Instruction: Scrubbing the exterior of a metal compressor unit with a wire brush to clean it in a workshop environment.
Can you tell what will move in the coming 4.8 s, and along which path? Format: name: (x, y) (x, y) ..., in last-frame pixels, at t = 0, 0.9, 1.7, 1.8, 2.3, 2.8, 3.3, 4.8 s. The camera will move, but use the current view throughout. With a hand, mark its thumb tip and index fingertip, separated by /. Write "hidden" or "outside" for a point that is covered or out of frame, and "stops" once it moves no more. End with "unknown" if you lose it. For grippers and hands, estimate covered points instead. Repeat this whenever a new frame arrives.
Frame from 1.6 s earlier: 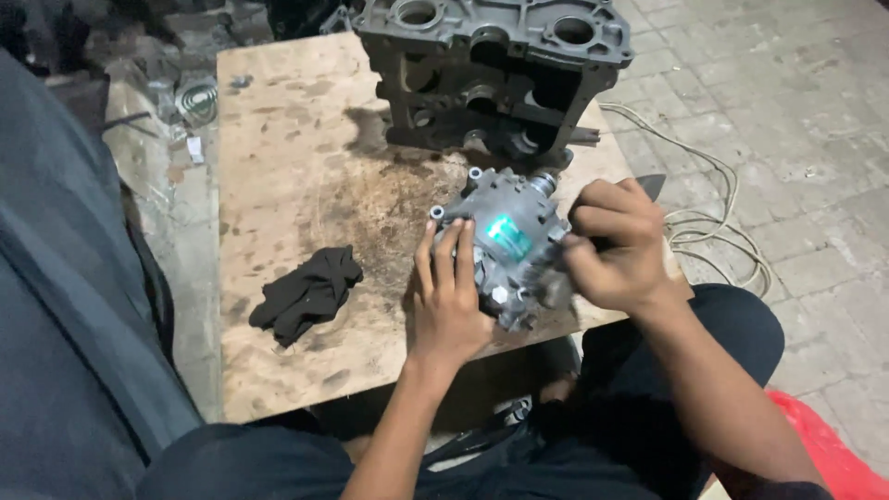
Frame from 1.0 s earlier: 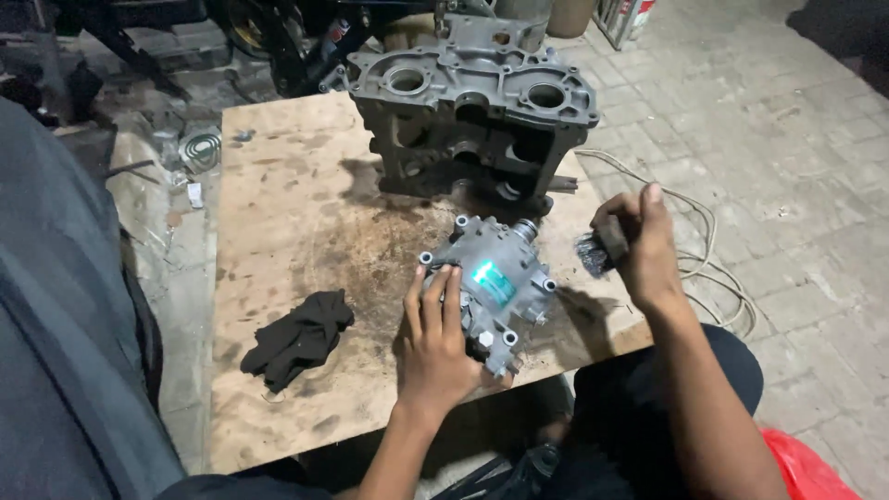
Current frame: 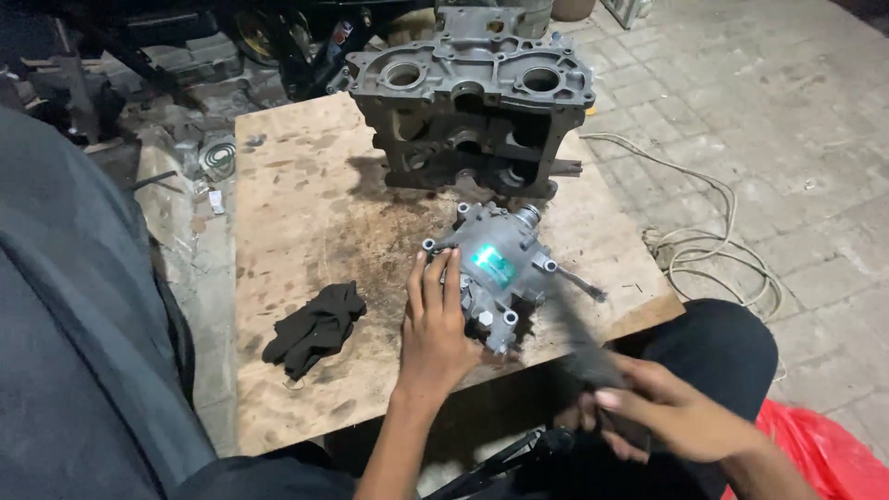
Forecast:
large wooden wire brush: (589, 354) (559, 366) (550, 378) (581, 360) (558, 370) (532, 382) (528, 382) (674, 310)
left hand: (500, 338)/(455, 254) (448, 336)/(453, 256) (454, 333)/(454, 253) (449, 332)/(452, 251) (443, 332)/(449, 253) (454, 335)/(453, 255) stops
right hand: (618, 398)/(587, 385) (619, 406)/(591, 411) (603, 414)/(580, 427) (636, 424)/(616, 407) (619, 420)/(591, 423) (592, 434)/(584, 445) (583, 429)/(568, 448) (574, 300)/(617, 252)

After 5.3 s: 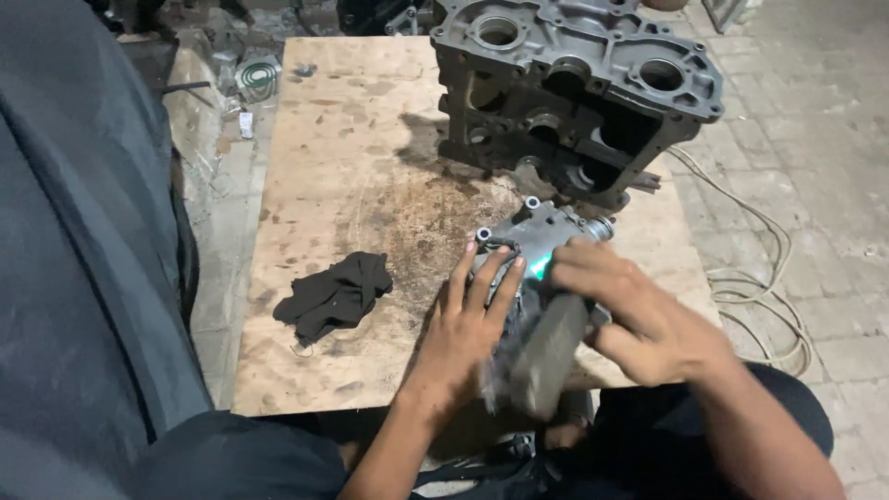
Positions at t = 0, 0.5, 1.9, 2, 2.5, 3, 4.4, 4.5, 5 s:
grey metal compressor with teal label: (535, 269) (544, 276) (544, 273) (542, 273) (547, 271) (547, 273) (541, 279) (543, 275) (545, 285)
large wooden wire brush: (558, 337) (587, 301) (600, 283) (592, 304) (634, 281) (600, 348) (633, 274) (641, 275) (600, 320)
left hand: (474, 327)/(520, 259) (489, 337)/(519, 258) (478, 331)/(520, 258) (502, 339)/(521, 256) (491, 336)/(524, 257) (488, 333)/(524, 255) (503, 337)/(520, 256) (491, 331)/(522, 255) (489, 339)/(526, 259)
right hand: (598, 337)/(563, 284) (610, 258)/(624, 268) (627, 248)/(630, 253) (621, 260)/(632, 275) (680, 241)/(693, 263) (636, 288)/(645, 302) (680, 232)/(684, 247) (678, 238)/(683, 253) (637, 265)/(653, 277)

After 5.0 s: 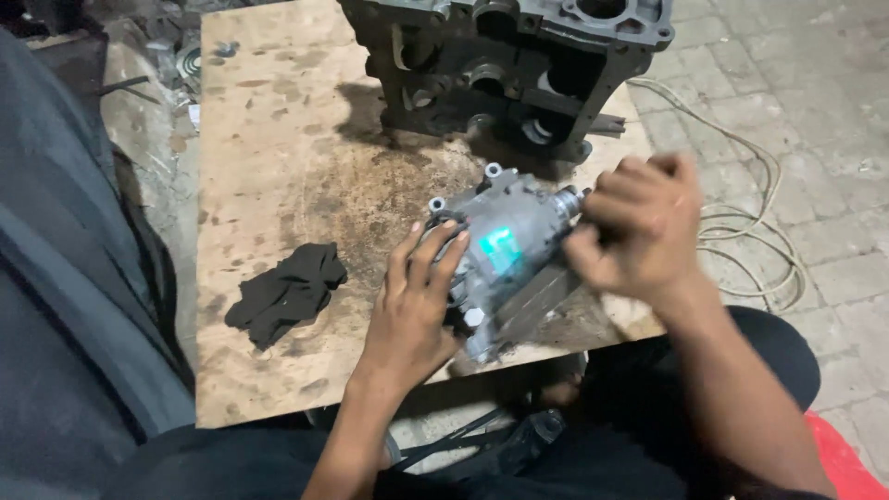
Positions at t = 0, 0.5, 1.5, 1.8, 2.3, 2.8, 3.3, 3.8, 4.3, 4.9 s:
grey metal compressor with teal label: (496, 253) (498, 241) (510, 235) (511, 236) (517, 239) (516, 241) (518, 246) (520, 244) (514, 239) (519, 244)
large wooden wire brush: (551, 285) (571, 246) (564, 235) (568, 244) (610, 181) (598, 213) (664, 145) (600, 263) (559, 278) (630, 222)
left hand: (448, 315)/(468, 229) (475, 352)/(466, 225) (500, 292)/(478, 181) (503, 293)/(480, 185) (500, 292)/(478, 186) (502, 296)/(478, 184) (501, 293)/(481, 187) (501, 289)/(479, 187) stops
right hand: (586, 221)/(604, 233) (613, 172)/(618, 188) (607, 158)/(613, 152) (605, 165)/(619, 161) (634, 136)/(641, 138) (627, 153)/(635, 153) (700, 99)/(685, 99) (631, 195)/(651, 204) (599, 213)/(617, 216) (662, 170)/(671, 175)

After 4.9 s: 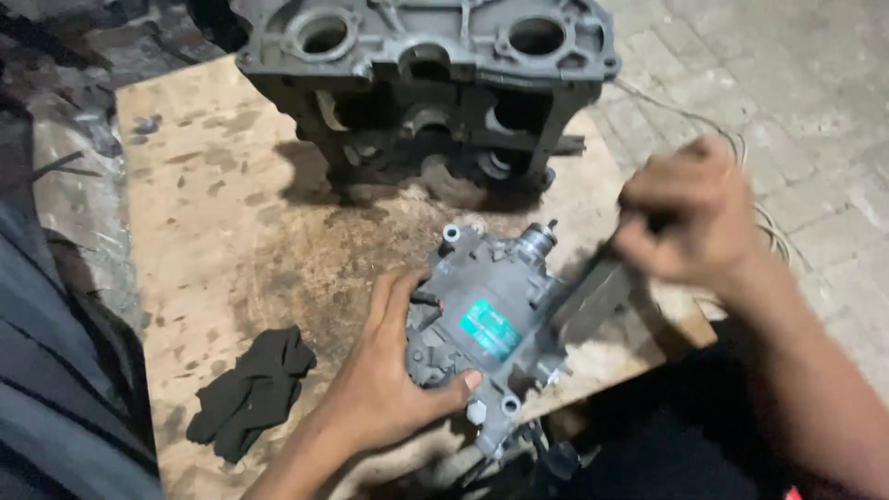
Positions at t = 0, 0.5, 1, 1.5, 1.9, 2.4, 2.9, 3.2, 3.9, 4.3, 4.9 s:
grey metal compressor with teal label: (485, 324) (477, 318) (479, 319) (443, 303) (435, 304) (437, 304) (448, 314) (450, 320) (452, 335) stops
large wooden wire brush: (600, 285) (573, 305) (651, 225) (583, 260) (562, 264) (566, 267) (580, 267) (583, 266) (553, 249) (568, 206) (552, 232)
left hand: (469, 376)/(426, 264) (471, 374)/(423, 267) (471, 372)/(421, 267) (420, 335)/(382, 230) (400, 327)/(373, 240) (397, 329)/(375, 248) (411, 340)/(385, 251) (420, 351)/(381, 244) (382, 407)/(376, 355) (381, 403)/(376, 369) (320, 335)/(314, 305)
right hand: (623, 226)/(634, 230) (603, 242)/(613, 249) (686, 170)/(688, 185) (601, 199)/(620, 243) (591, 197)/(594, 255) (588, 204)/(598, 261) (593, 201)/(603, 268) (593, 230)/(598, 277) (552, 288)/(556, 255) (573, 247)/(594, 230) (574, 261)/(582, 228)

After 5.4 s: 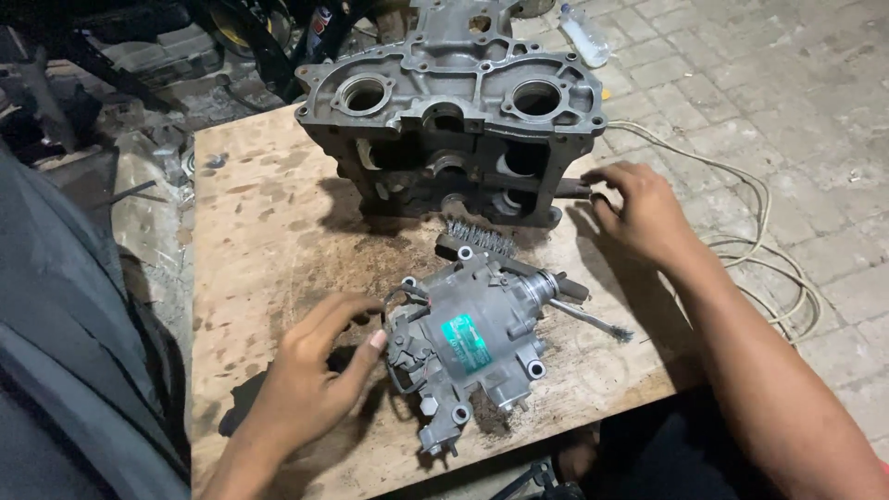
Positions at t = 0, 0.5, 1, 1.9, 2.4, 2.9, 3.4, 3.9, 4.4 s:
folded brown sandpaper: (574, 189) (574, 192) (654, 204) (436, 363) (446, 336) (453, 332) (461, 304) (451, 306) (455, 348)
left hand: (383, 334)/(384, 304) (458, 394)/(433, 303) (446, 394)/(425, 305) (449, 402)/(427, 309) (449, 403)/(428, 310) (444, 399)/(422, 311) (442, 400)/(427, 311) stops
right hand: (597, 206)/(586, 184) (585, 208)/(598, 187) (686, 208)/(687, 199) (484, 360)/(472, 337) (476, 350)/(466, 318) (483, 342)/(477, 314) (478, 318)/(478, 305) (477, 326)/(467, 305) (482, 367)/(473, 345)

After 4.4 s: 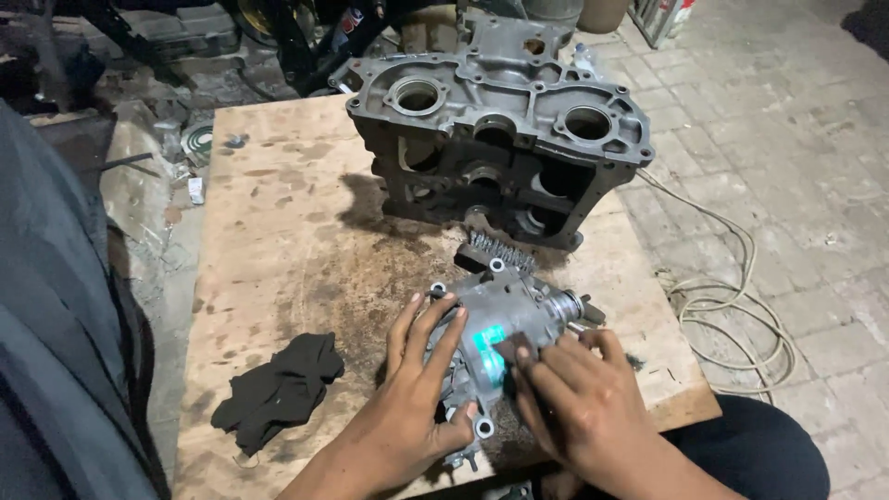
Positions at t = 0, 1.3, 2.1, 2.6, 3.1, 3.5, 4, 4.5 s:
grey metal compressor with teal label: (489, 353) (490, 354) (489, 371) (469, 372) (467, 373) (472, 377) (463, 368) (470, 365)
folded brown sandpaper: (515, 349) (600, 303) (550, 326) (522, 345) (504, 353) (511, 341) (495, 365) (488, 374)
left hand: (473, 408)/(465, 309) (439, 385)/(460, 275) (480, 440)/(438, 290) (487, 449)/(421, 301) (484, 454)/(414, 303) (498, 466)/(415, 306) (493, 452)/(417, 299) (491, 443)/(421, 301)
right hand: (520, 373)/(514, 350) (629, 308)/(639, 283) (571, 346)/(543, 312) (545, 371)/(517, 362) (530, 380)/(507, 357) (538, 372)/(525, 376) (525, 399)/(507, 386) (522, 389)/(495, 359)

